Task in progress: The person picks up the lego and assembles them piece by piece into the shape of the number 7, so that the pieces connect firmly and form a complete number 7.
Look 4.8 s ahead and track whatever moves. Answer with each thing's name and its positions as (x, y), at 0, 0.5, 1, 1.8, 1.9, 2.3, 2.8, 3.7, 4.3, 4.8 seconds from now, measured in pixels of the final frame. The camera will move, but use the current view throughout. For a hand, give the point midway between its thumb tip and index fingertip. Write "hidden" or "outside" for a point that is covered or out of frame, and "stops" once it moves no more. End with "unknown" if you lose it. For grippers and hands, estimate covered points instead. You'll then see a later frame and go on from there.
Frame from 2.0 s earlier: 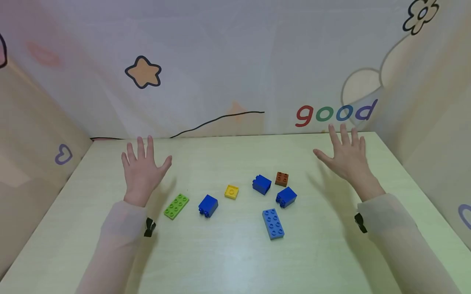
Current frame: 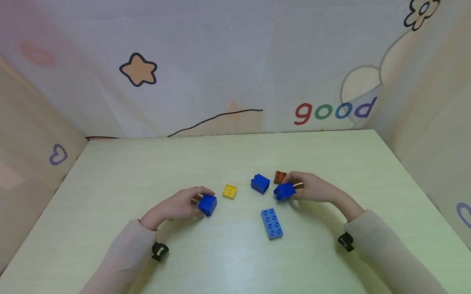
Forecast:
dark blue square brick: (208, 205) (211, 199) (213, 197) (220, 194) (222, 194) (227, 193) stops
dark blue square brick: (284, 192) (280, 181) (273, 175) (257, 173) (255, 173) (244, 174) (233, 180) (228, 183) stops
small yellow square plate: (230, 192) (230, 192) (230, 192) (232, 190) (234, 190) (239, 189) (241, 185) stops
left hand: (214, 200) (218, 194) (219, 194) (222, 191) (224, 190) (229, 189) (229, 188) (231, 179) stops
right hand: (286, 188) (280, 177) (276, 172) (262, 171) (260, 170) (249, 171) (238, 178) (233, 180) stops

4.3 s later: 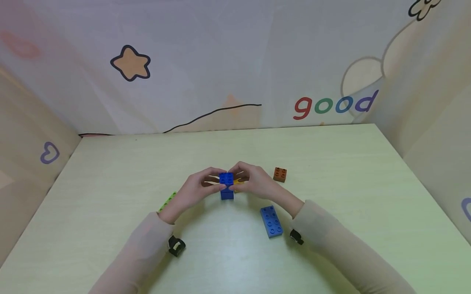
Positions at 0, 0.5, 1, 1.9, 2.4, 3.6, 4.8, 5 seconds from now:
dark blue square brick: hidden hidden hidden (258, 180) (258, 178) (246, 157) (231, 163) (230, 164)
left hand: (229, 177) (230, 177) (230, 178) (231, 177) (230, 176) (233, 169) (230, 157) (230, 158)
right hand: (232, 178) (232, 178) (232, 178) (255, 175) (259, 172) (251, 155) (237, 161) (237, 161)

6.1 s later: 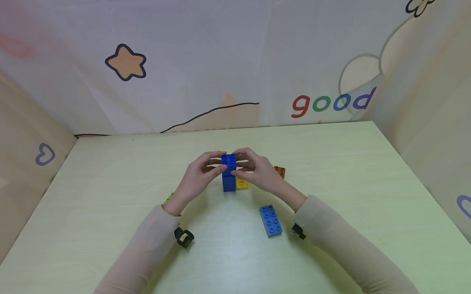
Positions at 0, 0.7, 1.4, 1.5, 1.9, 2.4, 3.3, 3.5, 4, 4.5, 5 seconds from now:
left hand: (229, 159) (228, 160) (228, 160) (228, 160) (228, 159) (228, 160) (228, 162) (228, 162) (205, 165) (185, 180) (183, 190)

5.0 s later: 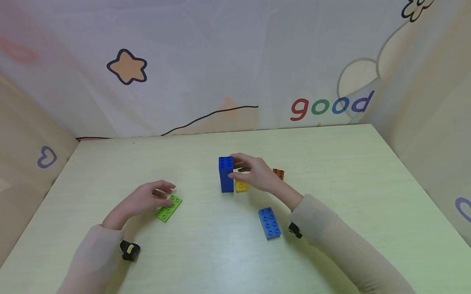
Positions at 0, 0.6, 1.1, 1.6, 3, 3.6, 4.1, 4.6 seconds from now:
dark blue square brick: (227, 187) (231, 179) (233, 178) (233, 177) (244, 173) (244, 173) (247, 173) (248, 174)
dark blue square brick: (227, 178) (231, 170) (232, 168) (232, 168) (244, 164) stops
dark blue square brick: (226, 166) (231, 158) (232, 156) (232, 156) (246, 152) (245, 155) stops
lime green rectangular plate: (169, 208) (170, 203) (169, 200) (179, 181) (223, 148) (235, 145) (241, 145) (243, 146)
left hand: (183, 192) (184, 198) (180, 197) (189, 180) (231, 149) (241, 147) (246, 148) (246, 148)
right hand: (232, 164) (237, 157) (238, 155) (238, 155) (248, 149) (249, 150) stops

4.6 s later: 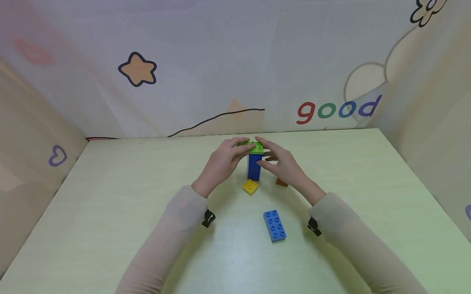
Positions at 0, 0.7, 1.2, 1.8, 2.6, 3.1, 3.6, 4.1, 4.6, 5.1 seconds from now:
dark blue square brick: (254, 176) (254, 176) (254, 176) (255, 176) (260, 175) (260, 176) (259, 176) (260, 175) (261, 174) (267, 170)
dark blue square brick: (254, 167) (255, 167) (255, 167) (256, 167) (260, 166) (260, 167) (261, 167) (260, 166) (262, 165) (269, 161)
dark blue square brick: (255, 158) (255, 159) (255, 158) (256, 158) (261, 158) (261, 158) (262, 158) (261, 158) (264, 157) (271, 153)
lime green rectangular plate: (253, 148) (253, 149) (251, 149) (253, 148) (258, 149) (259, 149) (258, 148) (255, 148) (258, 146) (267, 141)
left hand: (253, 150) (253, 152) (253, 152) (253, 152) (257, 152) (256, 153) (255, 153) (254, 149) (247, 150) (250, 180)
right hand: (258, 150) (259, 149) (258, 153) (258, 152) (264, 152) (265, 152) (264, 151) (265, 147) (267, 146) (275, 143)

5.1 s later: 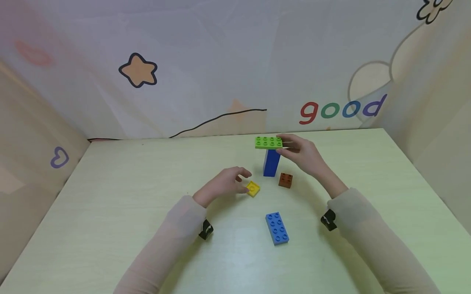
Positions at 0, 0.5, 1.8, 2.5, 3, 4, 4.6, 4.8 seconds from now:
dark blue square brick: (269, 171) (272, 171) (264, 174) (254, 177) stops
dark blue square brick: (272, 163) (274, 162) (266, 165) (255, 168) (251, 168) stops
dark blue square brick: (273, 154) (276, 152) (268, 156) (255, 159) (252, 160) stops
lime green rectangular plate: (269, 142) (272, 141) (263, 145) (250, 149) (246, 150) stops
small yellow square plate: (252, 189) (252, 188) (232, 162) (225, 151) stops
left hand: (252, 181) (253, 185) (235, 161) (231, 153) stops
right hand: (278, 144) (281, 142) (272, 147) (260, 148) (256, 149) (273, 150) (270, 188) (271, 199)

